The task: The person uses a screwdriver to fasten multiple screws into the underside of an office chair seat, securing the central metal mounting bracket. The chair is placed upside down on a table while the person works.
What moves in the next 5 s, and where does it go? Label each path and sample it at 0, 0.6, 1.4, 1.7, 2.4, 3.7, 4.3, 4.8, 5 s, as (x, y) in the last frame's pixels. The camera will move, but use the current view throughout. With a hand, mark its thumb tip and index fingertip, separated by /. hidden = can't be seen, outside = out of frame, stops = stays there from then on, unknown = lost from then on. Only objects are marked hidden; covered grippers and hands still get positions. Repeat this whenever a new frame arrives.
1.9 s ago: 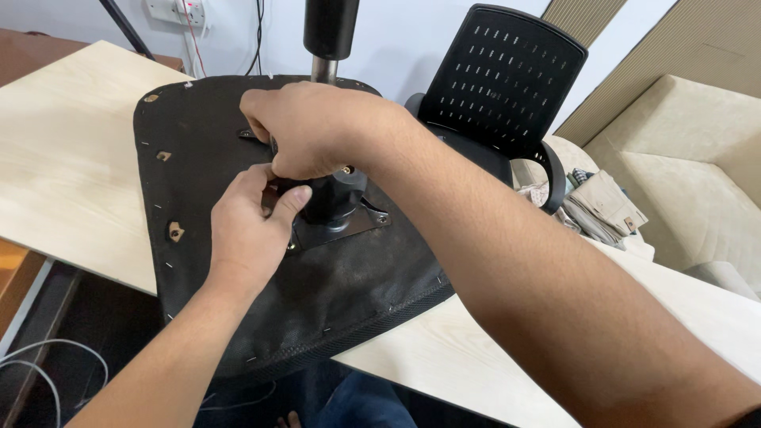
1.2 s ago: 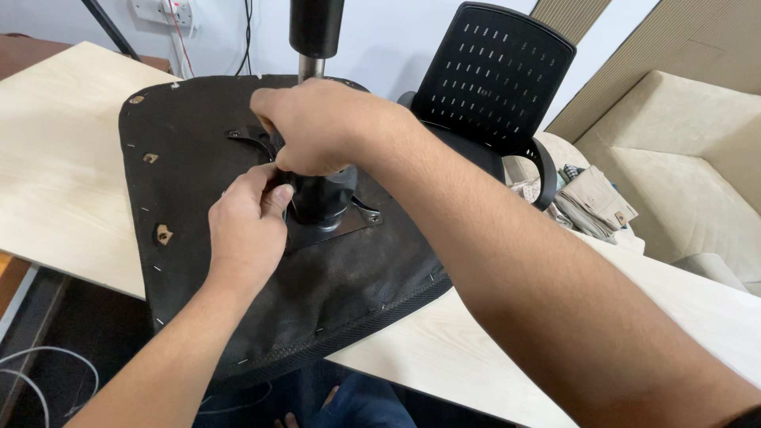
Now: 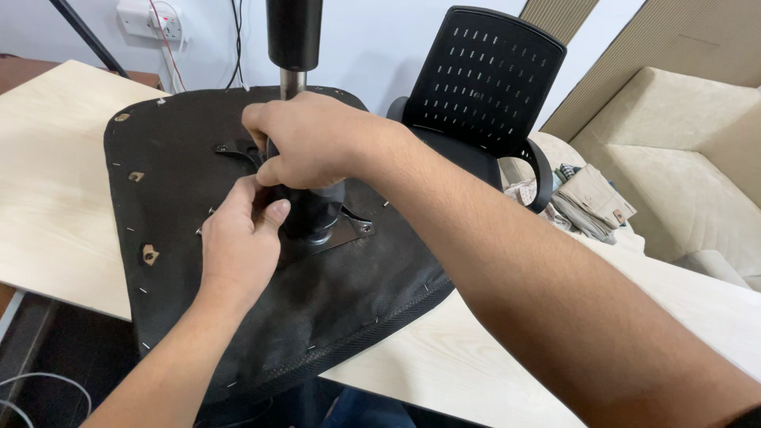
black-handled screwdriver: (269, 190) (262, 196) (253, 179) (259, 175) (271, 162) (255, 182) (255, 189) (258, 189) (263, 190)
left hand: (288, 203)/(275, 185) (269, 190)/(264, 183) (273, 200)/(257, 184) (264, 201)/(258, 181) (282, 200)/(272, 188) (270, 197)/(269, 191) (281, 206)/(272, 194) (272, 206)/(272, 200) (278, 228)/(273, 220)
right hand: (268, 180)/(278, 151) (241, 170)/(242, 137) (216, 163)/(219, 135) (233, 168)/(202, 121) (244, 162)/(236, 113) (230, 161)/(219, 130) (231, 168)/(236, 134) (237, 179)/(231, 129) (250, 185)/(216, 124)

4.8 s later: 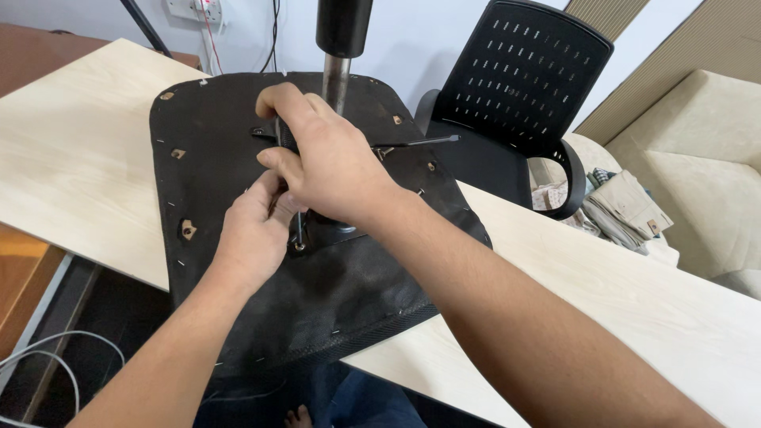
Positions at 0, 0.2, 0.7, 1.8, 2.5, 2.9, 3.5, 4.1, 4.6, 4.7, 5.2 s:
black-handled screwdriver: (291, 172) (296, 174) (296, 168) (305, 169) (286, 160) (299, 166) (307, 179) (309, 189) (291, 190) (296, 192) (306, 178)
left hand: (303, 190)/(303, 185) (307, 212)/(302, 204) (295, 235)/(302, 223) (300, 240)/(300, 222) (303, 240)/(297, 235) (303, 242)/(300, 230) (302, 244)/(299, 234) stops
right hand: (273, 161)/(271, 112) (286, 167)/(259, 106) (290, 174)/(262, 113) (308, 177)/(284, 123) (270, 172)/(269, 103) (290, 184)/(270, 119) (296, 196)/(295, 122) (314, 180)/(294, 124) (295, 170)/(286, 135) (306, 174)/(295, 144) (323, 170)/(318, 146)

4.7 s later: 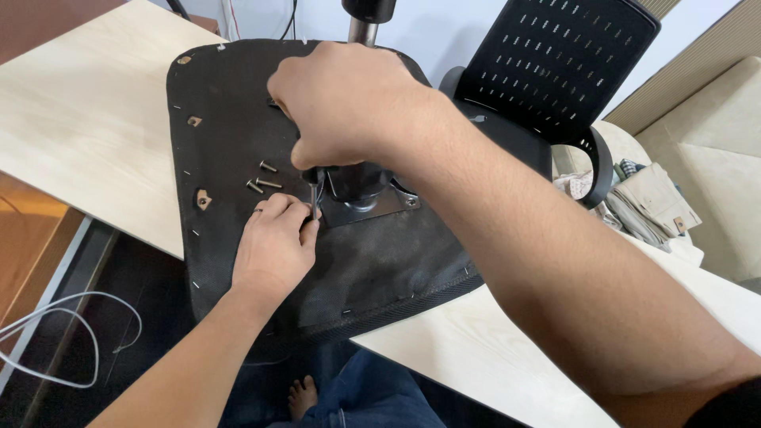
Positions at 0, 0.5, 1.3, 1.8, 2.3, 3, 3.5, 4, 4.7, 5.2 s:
black-handled screwdriver: (312, 166) (322, 153) (325, 160) (329, 167) (323, 164) (322, 158) (326, 161) (325, 165) (349, 171) (354, 170)
right hand: (322, 148)/(312, 115) (340, 145)/(336, 119) (357, 143)/(344, 128) (357, 148)/(357, 134) (349, 145)/(339, 127) (328, 157)/(330, 123) (355, 156)/(337, 145) (333, 156)/(344, 146) (356, 161)/(369, 146) (353, 170)/(359, 137)

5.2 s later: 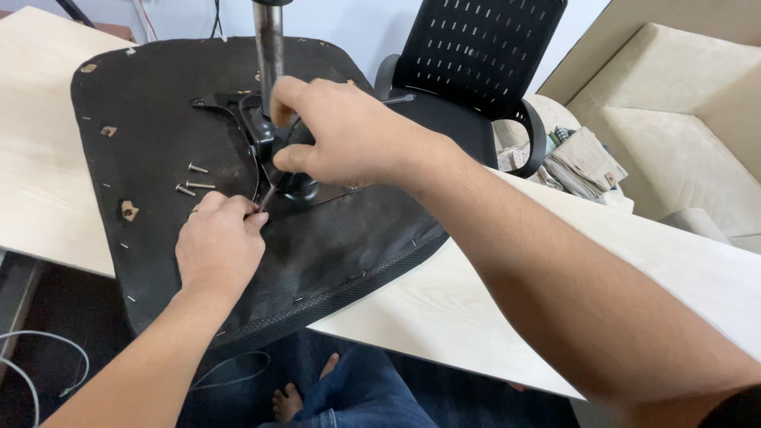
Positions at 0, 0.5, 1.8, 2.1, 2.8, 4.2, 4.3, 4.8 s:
black-handled screwdriver: (285, 160) (240, 154) (273, 159) (261, 159) (270, 158) (380, 200) (381, 200) (358, 200)
silver screw: (185, 190) (185, 190) (185, 190) (185, 190) (185, 190) hidden hidden (213, 214)
left hand: (261, 215)/(254, 215) (257, 218)/(247, 216) (261, 221)/(250, 218) (262, 219)/(251, 216) (263, 220)/(254, 217) (198, 200)/(202, 195) (200, 198)/(203, 198) (205, 207)/(199, 215)
right hand: (285, 159)/(286, 126) (246, 140)/(235, 121) (274, 151)/(299, 141) (268, 156)/(251, 127) (264, 127)/(285, 120) (436, 194)/(421, 213) (438, 195)/(421, 214) (413, 201)/(404, 209)

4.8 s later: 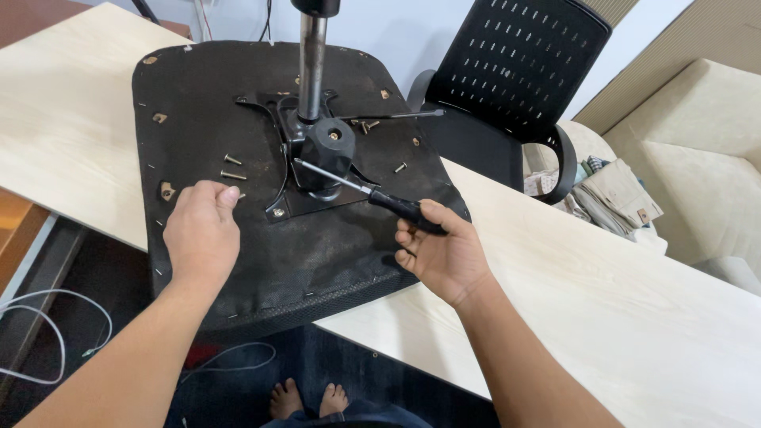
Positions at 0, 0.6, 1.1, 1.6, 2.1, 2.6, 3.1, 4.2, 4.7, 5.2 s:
black-handled screwdriver: (375, 197) (358, 201) (330, 208) (330, 188) (343, 190) (343, 197) (283, 171) (190, 120) stops
silver screw: (239, 196) hidden hidden (136, 224) (185, 244) hidden hidden hidden hidden hidden
left hand: (233, 189)/(226, 196) (231, 205)/(221, 215) (175, 220)/(157, 214) (161, 220)/(142, 220) (201, 245)/(182, 241) (197, 199)/(186, 208) (206, 198)/(191, 202) (198, 208)/(193, 202) (204, 207)/(195, 203) (209, 197)/(193, 200)
right hand: (428, 204)/(418, 212) (392, 209)/(396, 209) (358, 218)/(363, 205) (367, 195)/(370, 193) (386, 196)/(392, 199) (383, 204)/(390, 207) (304, 161)/(324, 150) (182, 99)/(181, 36) (181, 95)/(174, 32) (189, 100)/(156, 33)

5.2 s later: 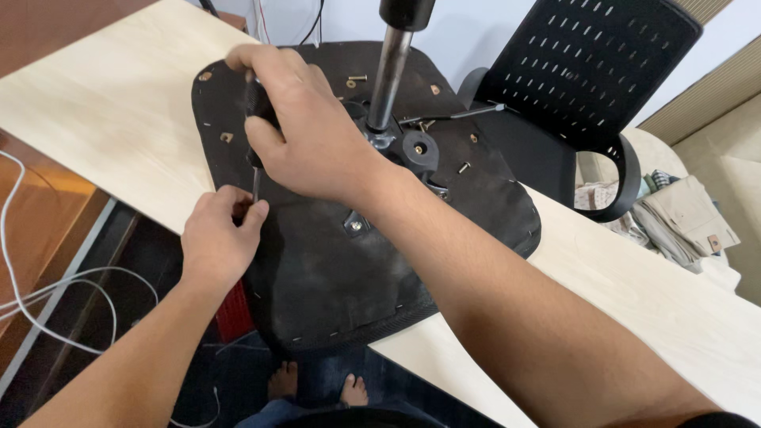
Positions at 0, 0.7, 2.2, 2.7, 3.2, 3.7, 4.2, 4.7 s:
black-handled screwdriver: (256, 137) (248, 120) (265, 140) (255, 132) (247, 124) (207, 105) (200, 115) (203, 142)
black office chair seat with bracket and gas lift: (360, 181) (360, 181) (360, 181) (356, 174) (341, 165) (324, 168) (300, 161) (279, 165)
silver screw: hidden hidden hidden (253, 204) (249, 197) (241, 197) (232, 197) (233, 210)
right hand: (259, 119)/(233, 53) (240, 125)/(245, 114) (260, 111)/(273, 111) (254, 98)/(254, 103) (246, 81)/(240, 83) (203, 88)/(171, 57) (196, 102)/(157, 60) (209, 118)/(174, 86)

